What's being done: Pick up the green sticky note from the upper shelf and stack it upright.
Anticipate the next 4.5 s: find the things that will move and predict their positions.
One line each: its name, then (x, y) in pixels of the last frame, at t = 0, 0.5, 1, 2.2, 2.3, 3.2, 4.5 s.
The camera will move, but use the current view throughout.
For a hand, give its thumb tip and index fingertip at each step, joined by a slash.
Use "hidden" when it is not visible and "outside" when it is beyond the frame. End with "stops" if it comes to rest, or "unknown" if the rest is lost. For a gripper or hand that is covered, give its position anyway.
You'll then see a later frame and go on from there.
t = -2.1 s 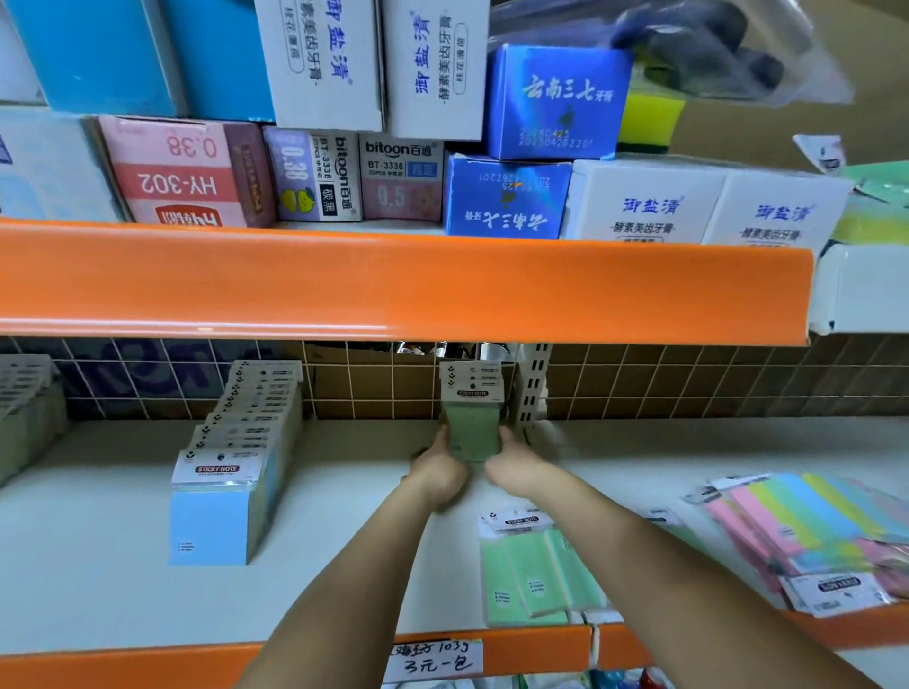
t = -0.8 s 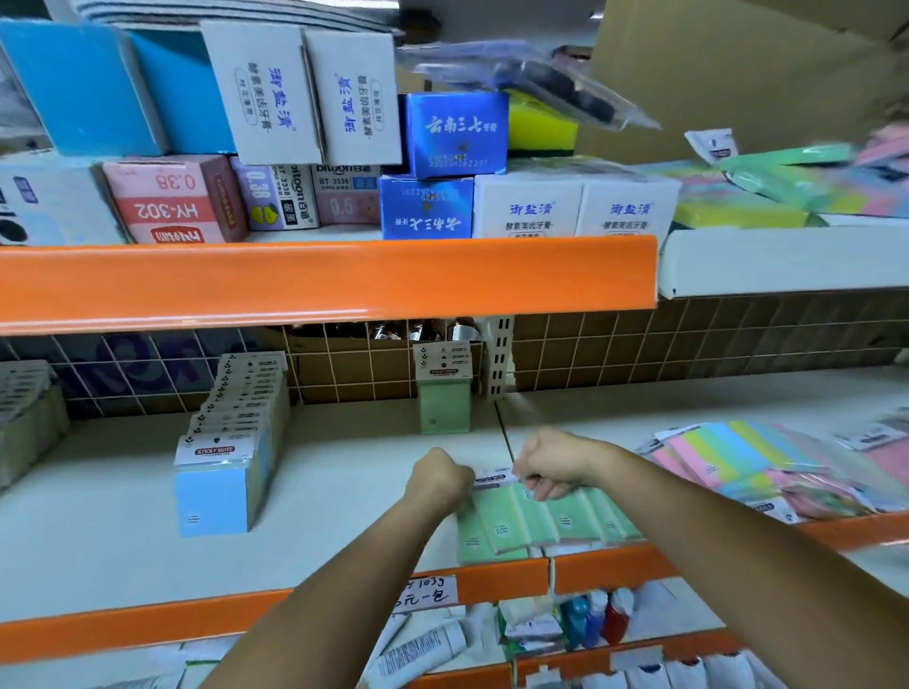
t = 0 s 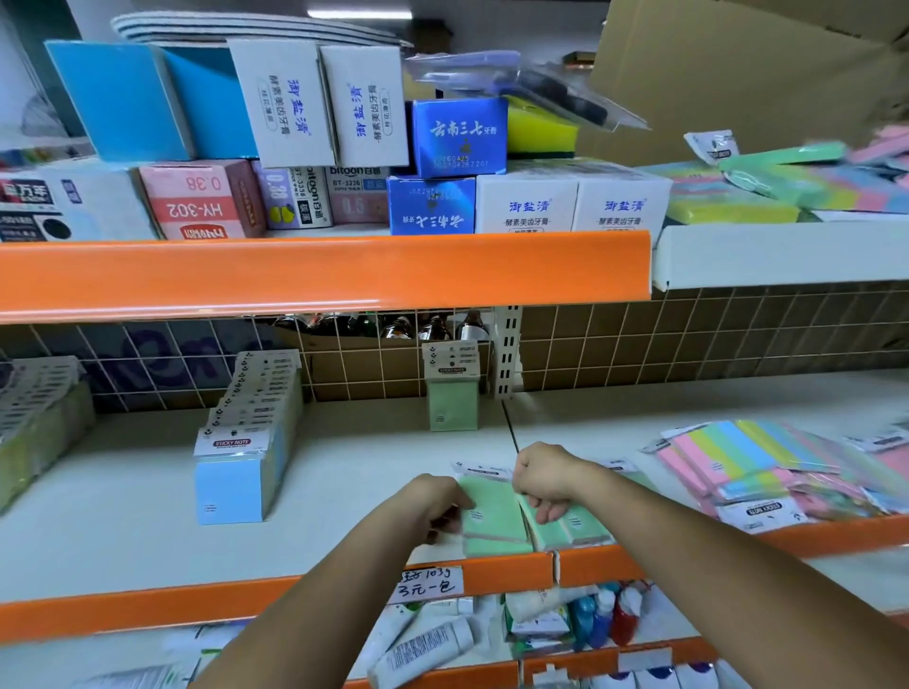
green sticky note pack: (490, 507) (468, 437) (456, 410) (453, 405) (453, 405) (453, 405) hidden
green sticky note pack: (490, 547) (490, 547) (490, 547) (490, 547) (490, 547) (498, 524) (454, 406)
left hand: (469, 509)/(461, 509) (448, 464)/(454, 453) (438, 435)/(434, 427) (444, 458)/(436, 422) (450, 467)/(449, 430) (484, 509)/(474, 513) (446, 432)/(423, 393)
right hand: (525, 481)/(522, 489) (486, 451)/(488, 425) (471, 436)/(475, 411) (497, 438)/(489, 442) (508, 444)/(501, 438) (511, 521)/(510, 520) (471, 432)/(462, 422)

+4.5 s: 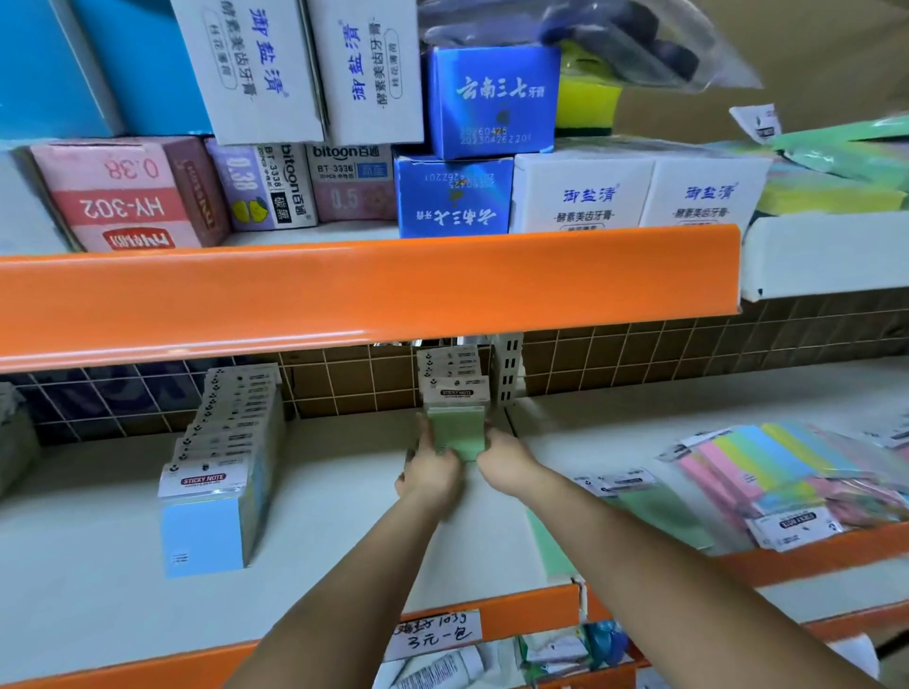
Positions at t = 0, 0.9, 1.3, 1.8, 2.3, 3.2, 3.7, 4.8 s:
green sticky note pack: (598, 537) (598, 537) (598, 537) (594, 534) (591, 524) (461, 436) (456, 428) (449, 425)
left hand: (450, 451)/(420, 407) (444, 472)/(418, 439) (493, 497)/(489, 502) (559, 530)/(552, 543) (569, 534)/(567, 537) (442, 458)/(434, 436) (427, 456)/(430, 451) (553, 506)/(537, 489)
right hand: (478, 451)/(466, 439) (494, 458)/(487, 460) (538, 472)/(525, 477) (621, 510)/(620, 509) (619, 519)/(616, 518) (483, 459)/(489, 447) (478, 447)/(495, 425) (582, 487)/(568, 467)

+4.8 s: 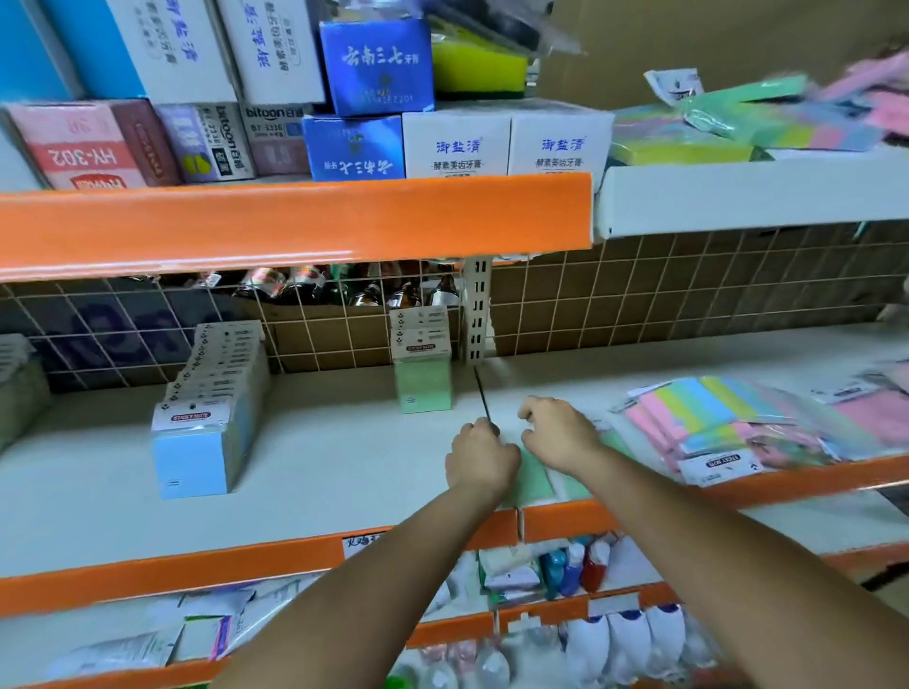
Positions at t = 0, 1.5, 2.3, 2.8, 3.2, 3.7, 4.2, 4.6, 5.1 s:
green sticky note pack: (614, 445) (458, 403) (424, 386) (424, 386) (423, 385) (423, 385) (423, 385) (423, 385) hidden
green sticky note pack: hidden (573, 447) (573, 447) (573, 447) (573, 447) (568, 465) (556, 429) (482, 419) (419, 393)
left hand: (502, 445)/(491, 432) (442, 435)/(438, 412) (405, 412)/(400, 387) (403, 413)/(402, 406) (424, 417)/(409, 402) (541, 473)/(546, 478) (540, 462)/(539, 478) (459, 434)/(455, 423) (398, 400)/(393, 387)
right hand: (530, 430)/(521, 414) (482, 424)/(483, 398) (451, 411)/(459, 378) (451, 409)/(464, 396) (473, 409)/(473, 394) (569, 460)/(593, 448) (580, 412)/(579, 417) (498, 405)/(498, 410) (439, 406)/(439, 385)

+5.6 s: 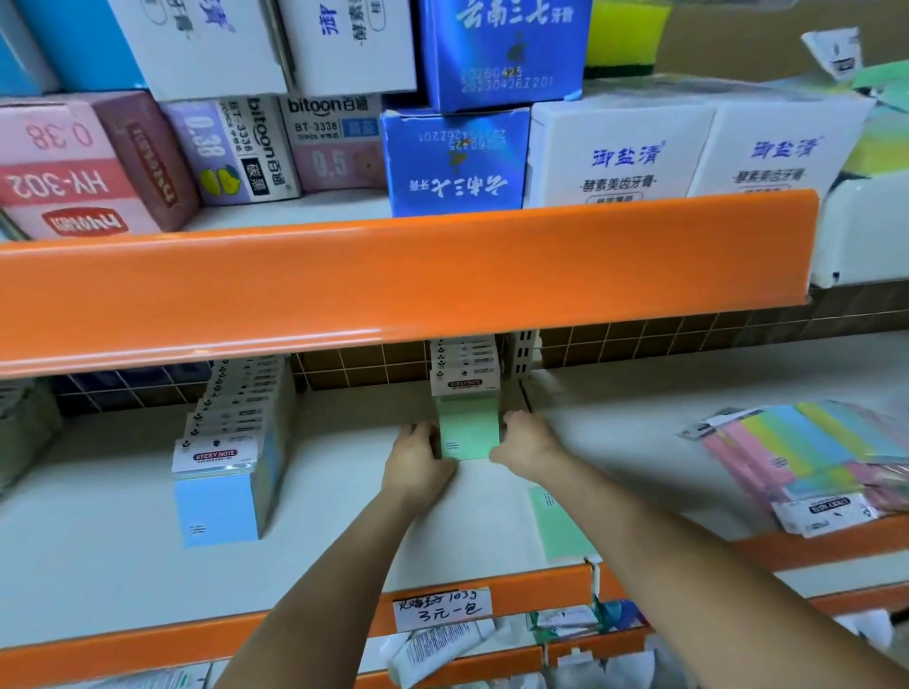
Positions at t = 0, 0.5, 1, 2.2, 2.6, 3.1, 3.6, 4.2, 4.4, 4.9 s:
green sticky note pack: (469, 422) (471, 418) (485, 453) (485, 453) (485, 453) (485, 453) (485, 453) (485, 453) (485, 453) hidden
green sticky note pack: (558, 526) (558, 526) (558, 526) (563, 532) (537, 470) (521, 476) (506, 470) (495, 468) (493, 457) (473, 424)
left hand: (448, 454)/(438, 433) (448, 452)/(439, 438) (476, 487)/(454, 468) (542, 505)/(548, 487) (523, 475)/(533, 440) (539, 478)/(499, 448) (513, 471)/(483, 451) (489, 474)/(491, 426) (485, 461)/(480, 420) (469, 435)/(434, 410)
right hand: (498, 449)/(497, 444) (503, 443)/(505, 435) (557, 459)/(557, 457) (578, 507)/(580, 499) (536, 452)/(524, 449) (537, 438)/(519, 440) (521, 431)/(500, 434) (512, 459)/(514, 458) (507, 460)/(511, 449) (496, 437)/(503, 414)

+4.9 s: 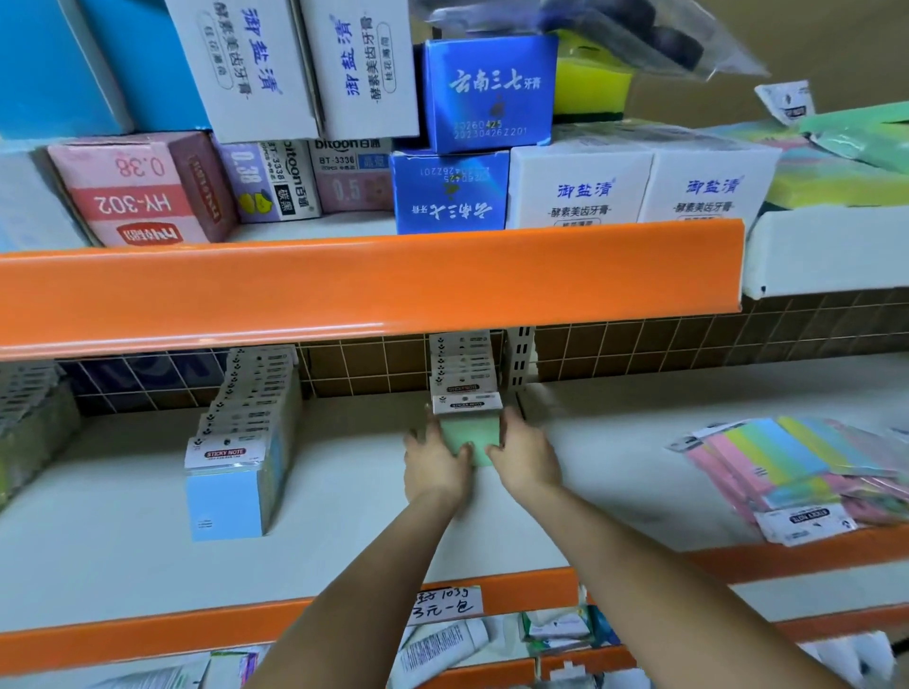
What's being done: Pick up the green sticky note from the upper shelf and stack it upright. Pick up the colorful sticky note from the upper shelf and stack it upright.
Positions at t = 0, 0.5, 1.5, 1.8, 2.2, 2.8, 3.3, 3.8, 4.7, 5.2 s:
rainbow striped sticky note pack: (760, 456) (760, 456) (760, 456) (760, 456) (760, 456) (797, 458) (763, 421) (686, 369) (651, 356) (693, 349)
left hand: (466, 441)/(433, 417) (452, 444)/(440, 448) (522, 438)/(504, 419) (620, 454)/(597, 434) (693, 463)/(694, 492) (744, 462)/(734, 477) (720, 429)/(693, 436) (668, 395)/(639, 381) (619, 385)/(589, 358) (634, 399)/(617, 395)
right hand: (492, 444)/(499, 422) (489, 452)/(499, 439) (543, 450)/(538, 434) (630, 452)/(628, 434) (764, 424)/(751, 413) (784, 444)/(808, 456) (733, 417)/(753, 411) (666, 382)/(668, 371) (631, 381)/(619, 363) (666, 380)/(664, 385)

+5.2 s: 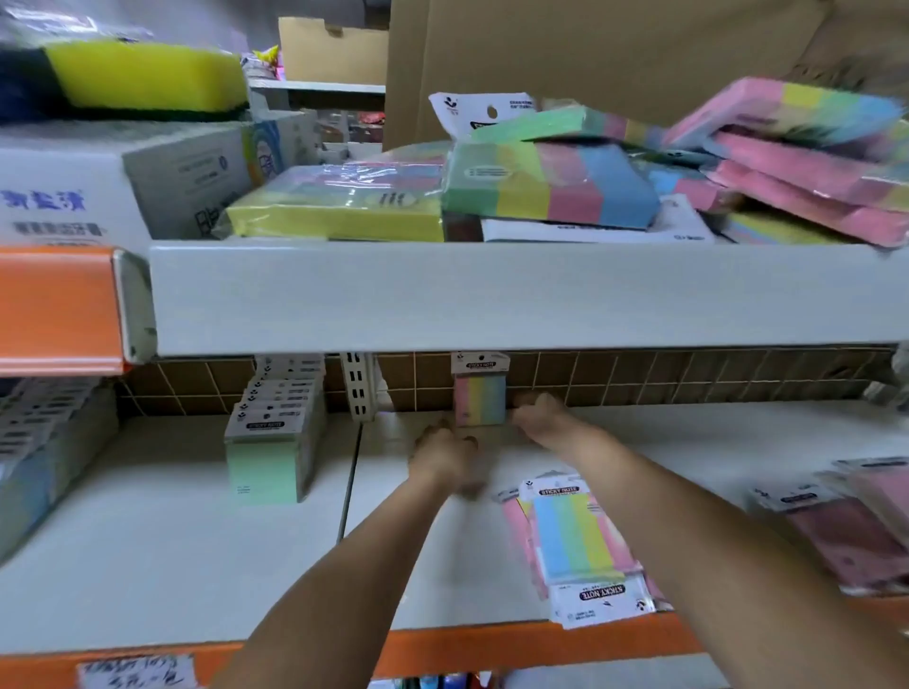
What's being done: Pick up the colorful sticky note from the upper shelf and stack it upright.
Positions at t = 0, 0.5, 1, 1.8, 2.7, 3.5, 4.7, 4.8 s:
rainbow striped sticky note pack: (644, 504) (644, 504) (653, 512) (606, 470) (549, 437) (483, 414) (482, 396) (482, 396)
left hand: (467, 440)/(458, 433) (562, 481)/(544, 494) (637, 510)/(614, 510) (581, 444)/(576, 434) (493, 431)/(506, 416) (470, 397)/(472, 376) (471, 445)/(460, 410) (478, 445)/(464, 416)
right hand: (508, 420)/(506, 425) (595, 460)/(611, 457) (661, 479)/(659, 485) (603, 443)/(615, 449) (566, 445)/(560, 408) (495, 405)/(484, 397) (493, 404)/(506, 408) (495, 405)/(507, 407)

